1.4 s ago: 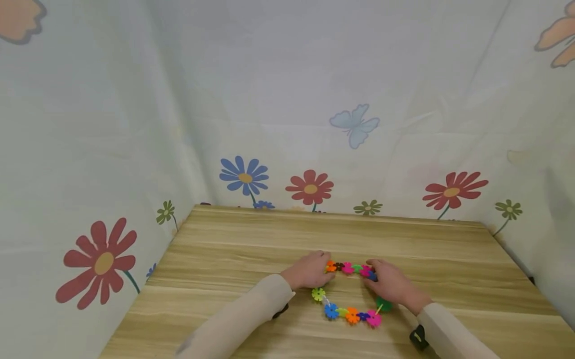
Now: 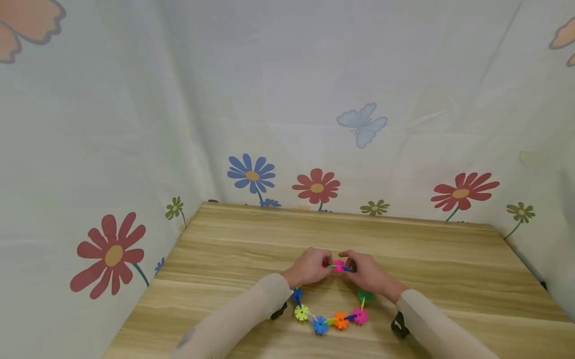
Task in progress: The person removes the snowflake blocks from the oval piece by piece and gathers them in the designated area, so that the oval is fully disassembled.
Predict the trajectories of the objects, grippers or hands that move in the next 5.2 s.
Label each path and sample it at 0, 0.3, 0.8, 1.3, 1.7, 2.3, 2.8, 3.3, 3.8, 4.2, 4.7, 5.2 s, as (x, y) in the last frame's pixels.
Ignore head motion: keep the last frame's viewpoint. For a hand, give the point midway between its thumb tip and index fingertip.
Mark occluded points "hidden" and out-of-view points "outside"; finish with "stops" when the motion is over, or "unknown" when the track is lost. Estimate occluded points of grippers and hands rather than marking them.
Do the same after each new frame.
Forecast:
pink snowflake block: (339, 266) (337, 268) (336, 267) (339, 265) (338, 261) (334, 255) (329, 256) (328, 257) (323, 258) stops
blue snowflake block: (348, 269) (345, 271) (346, 269) (346, 267) (346, 263) (342, 257) (338, 257) (336, 258) (331, 258) stops
left hand: (326, 266) (325, 268) (324, 267) (318, 265) (316, 267) (313, 269) (316, 253) stops
right hand: (333, 263) (329, 267) (327, 267) (330, 265) (329, 260) (327, 255) (323, 255) (325, 259) stops

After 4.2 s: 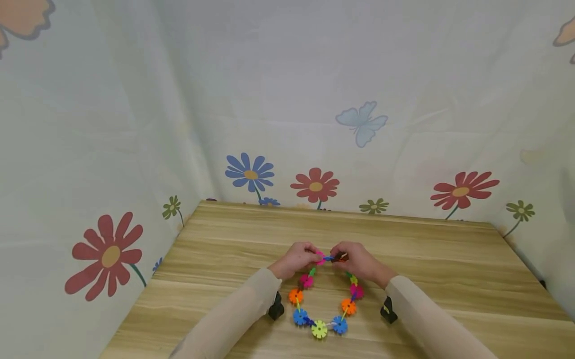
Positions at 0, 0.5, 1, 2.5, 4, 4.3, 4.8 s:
pink snowflake block: (321, 258) (321, 259) (321, 260) (265, 239) (237, 234) stops
left hand: (317, 254) (317, 255) (315, 255) (263, 238) (233, 233) stops

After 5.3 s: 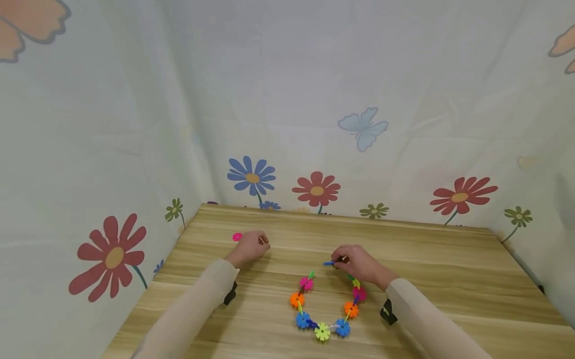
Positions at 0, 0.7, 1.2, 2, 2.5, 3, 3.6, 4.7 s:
blue snowflake block: (329, 263) (329, 264) (329, 263) (330, 264) (328, 264) (327, 264) (324, 263) (312, 253)
left hand: (264, 243) (303, 256) (315, 260) (319, 262) (318, 262) (317, 263) (321, 264) (309, 254)

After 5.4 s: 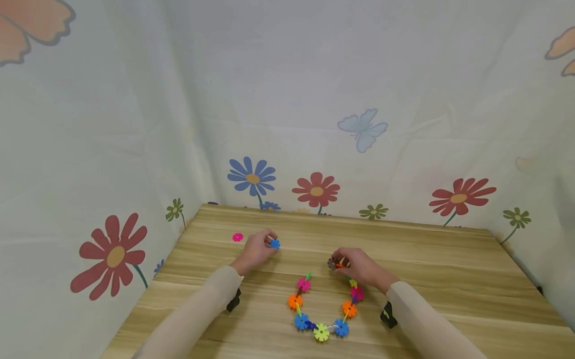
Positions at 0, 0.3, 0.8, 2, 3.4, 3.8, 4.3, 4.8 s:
blue snowflake block: (274, 243) (264, 244) (255, 243) hidden (254, 241) stops
brown snowflake block: (332, 263) (331, 264) (331, 264) (329, 263) (328, 264) (326, 262) (322, 263) (320, 264)
orange snowflake block: (340, 265) (339, 266) (339, 266) (337, 266) (336, 266) (334, 265) (331, 265) (328, 265)
left hand: (273, 243) (261, 243) (251, 241) (271, 243) (316, 262) (316, 261) (312, 262) (311, 261)

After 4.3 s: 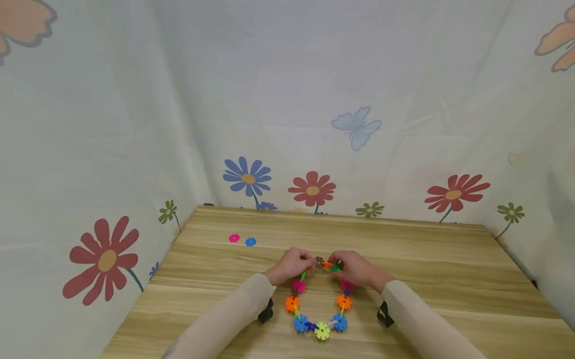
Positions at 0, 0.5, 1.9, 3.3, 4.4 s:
brown snowflake block: (319, 262) (317, 263) (317, 268) (305, 260) (271, 245)
left hand: (309, 261) (308, 261) (313, 262) (299, 256) (266, 242)

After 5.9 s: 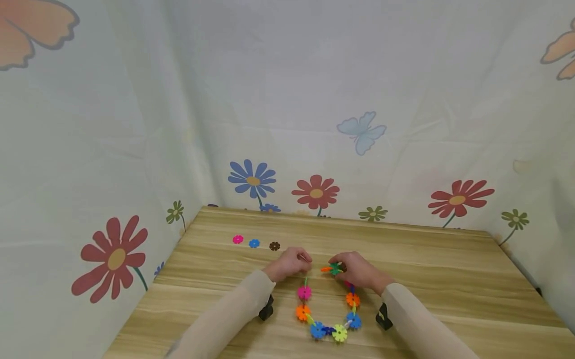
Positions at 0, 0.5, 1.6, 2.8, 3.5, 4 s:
orange snowflake block: (326, 269) (326, 268) (325, 266) (315, 259) (285, 250) (263, 253)
left hand: (306, 264) (316, 268) (321, 267) (310, 260) (283, 248) (262, 251)

